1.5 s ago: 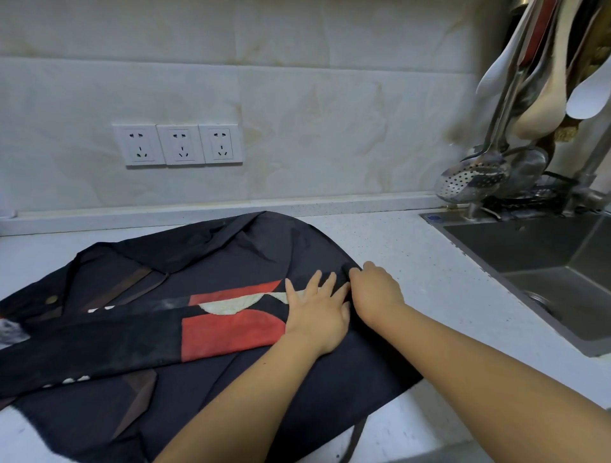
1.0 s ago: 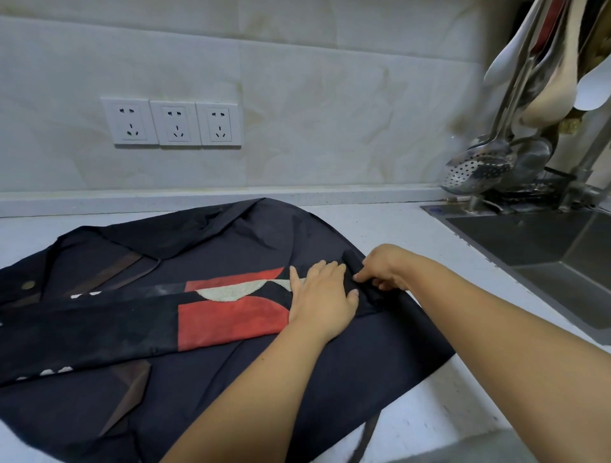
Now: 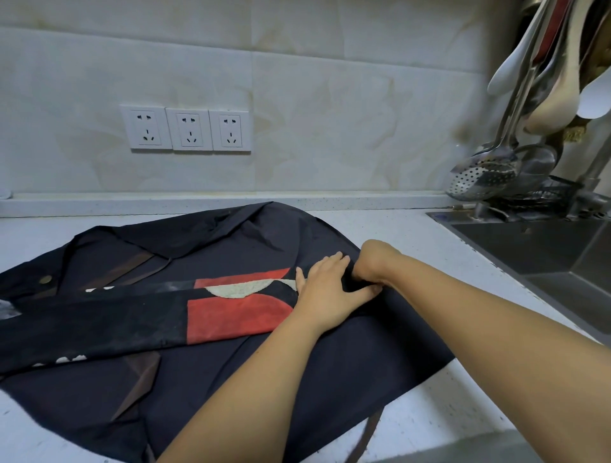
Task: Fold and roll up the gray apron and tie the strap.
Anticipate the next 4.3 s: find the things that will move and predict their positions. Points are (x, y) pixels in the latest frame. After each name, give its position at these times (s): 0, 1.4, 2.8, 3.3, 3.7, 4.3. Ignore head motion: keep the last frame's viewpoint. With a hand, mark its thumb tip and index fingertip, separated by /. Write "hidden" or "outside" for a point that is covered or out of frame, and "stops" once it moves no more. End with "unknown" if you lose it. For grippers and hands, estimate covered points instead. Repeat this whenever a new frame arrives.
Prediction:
dark gray and red apron with daisy print: (186, 315) (146, 318) (130, 321) (117, 322) (109, 323) (110, 324)
left hand: (377, 288)/(345, 249) (325, 295)/(322, 271) (295, 288)/(292, 290) (283, 288)/(278, 280) (300, 296)/(274, 245) (299, 306)/(280, 263)
right hand: (359, 272)/(363, 272) (332, 271)/(338, 271) (300, 270)/(307, 275) (285, 294)/(300, 277) (284, 287)/(290, 284) (286, 282)/(290, 277)

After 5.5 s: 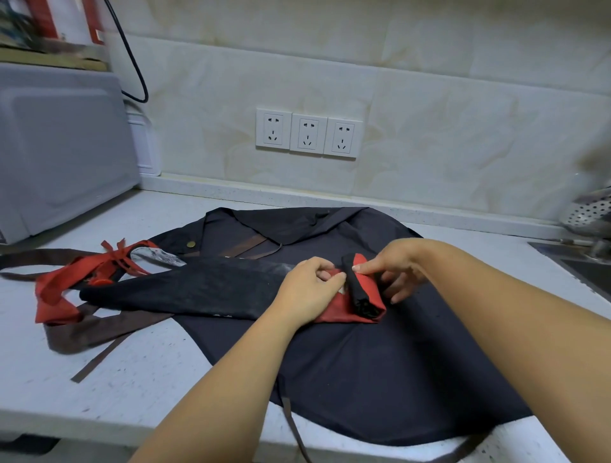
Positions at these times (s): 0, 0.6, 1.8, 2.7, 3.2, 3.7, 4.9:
dark gray and red apron with daisy print: (229, 288) (225, 288) (211, 291) (201, 291) (195, 289) (212, 279) (305, 289)
left hand: (342, 276)/(336, 267) (345, 282)/(323, 248) (282, 290)/(281, 277) (296, 294)/(274, 294) (286, 274)/(251, 265) (287, 292)/(270, 271) (307, 270)/(297, 300)
right hand: (354, 277)/(367, 276) (320, 273)/(331, 264) (316, 269)/(324, 275) (286, 266)/(291, 261) (247, 266)/(276, 246) (280, 255)/(282, 262) (289, 258)/(306, 251)

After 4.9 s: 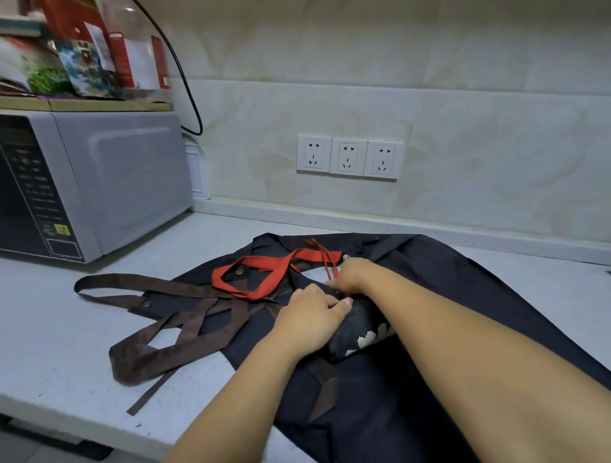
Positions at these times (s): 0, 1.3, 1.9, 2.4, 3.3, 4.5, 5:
dark gray and red apron with daisy print: (344, 315) (358, 316) (347, 319) (348, 312) (358, 294) (358, 277) (361, 274)
left hand: (346, 297)/(336, 328) (333, 292)/(334, 308) (337, 296)/(347, 307) (253, 285)/(272, 294) (351, 304)/(353, 306) (338, 269)/(342, 273) (345, 257)/(343, 262)
right hand: (328, 282)/(345, 275) (447, 290)/(430, 288) (365, 288)/(357, 279) (374, 290)/(365, 280) (366, 278)/(362, 283) (378, 264)/(373, 262) (373, 264)/(379, 253)

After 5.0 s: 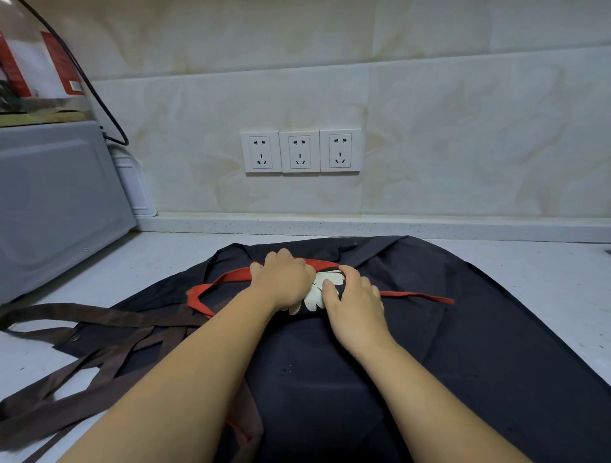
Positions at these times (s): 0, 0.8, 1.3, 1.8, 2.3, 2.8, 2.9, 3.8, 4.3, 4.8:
dark gray and red apron with daisy print: (320, 291) (330, 277) (327, 282) (329, 291) (328, 296) (325, 298) (327, 300) (229, 262) (210, 259) (270, 267)
left hand: (300, 272)/(300, 277) (343, 313)/(322, 259) (344, 304)/(323, 249) (342, 323)/(330, 259) (336, 318)/(323, 252) (338, 319)/(320, 256) (339, 319)/(326, 258) (246, 238)/(254, 253) (239, 241)/(218, 251) (290, 254)/(289, 241)
right hand: (330, 279)/(339, 263) (369, 251)/(356, 260) (376, 229)/(364, 231) (330, 267)/(324, 238) (328, 272)/(324, 251) (325, 274)/(331, 246) (327, 274)/(330, 247) (273, 277)/(271, 307) (273, 285)/(289, 309) (297, 265)/(295, 258)

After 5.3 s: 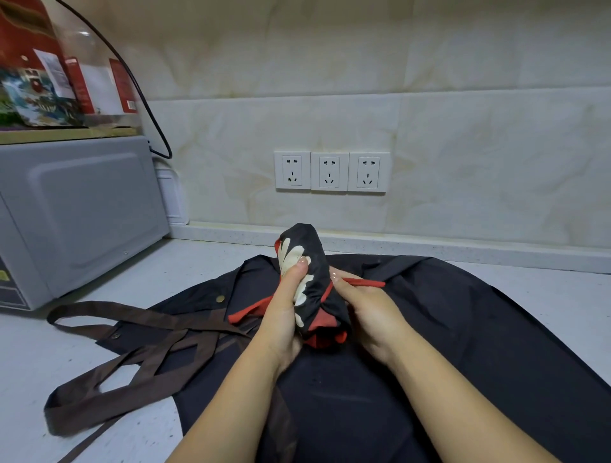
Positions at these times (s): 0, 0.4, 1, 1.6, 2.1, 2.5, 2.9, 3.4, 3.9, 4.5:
dark gray and red apron with daisy print: (310, 284) (318, 287) (334, 305) (389, 372) (395, 374) (393, 377) (381, 369) (382, 374) (380, 379) (378, 379)
left hand: (315, 262)/(330, 256) (317, 258)/(323, 249) (326, 272)/(345, 268) (398, 309)/(377, 345) (388, 335)/(392, 328) (396, 325)/(400, 315) (383, 316)/(391, 312) (393, 324)/(412, 317) (402, 326)/(401, 335) (395, 319)/(408, 322)
right hand: (329, 274)/(313, 262) (369, 264)/(350, 281) (400, 262)/(390, 280) (391, 319)/(398, 295) (395, 340)/(399, 305) (401, 332)/(396, 303) (418, 321)/(407, 317) (398, 333)/(392, 321) (396, 334)/(388, 321) (405, 321)/(397, 315)

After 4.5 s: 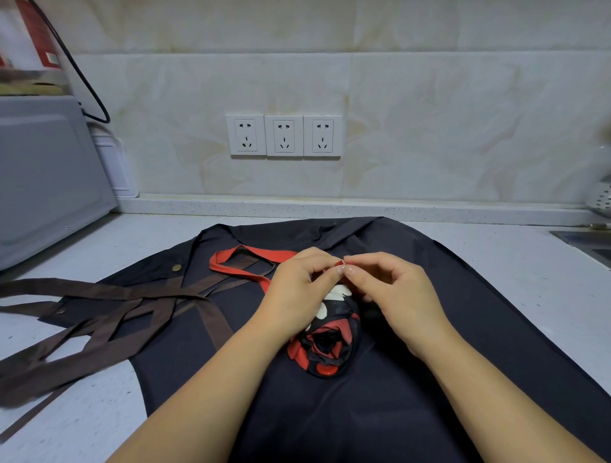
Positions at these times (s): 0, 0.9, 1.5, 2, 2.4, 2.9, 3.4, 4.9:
dark gray and red apron with daisy print: (327, 320) (324, 326) (322, 326) (314, 321) (327, 320) (327, 317) (324, 320) (323, 321)
left hand: (343, 267)/(354, 269) (333, 289)/(336, 281) (332, 286)/(334, 275) (332, 282)/(342, 279) (341, 281)/(349, 277) (343, 282)/(341, 282) (341, 281)/(335, 285) (348, 279)/(319, 289)
right hand: (350, 266)/(343, 261) (331, 297)/(336, 299) (343, 291)/(334, 284) (338, 284)/(339, 289) (349, 283)/(343, 269) (350, 279)/(348, 285) (345, 279)/(354, 282) (350, 270)/(362, 306)

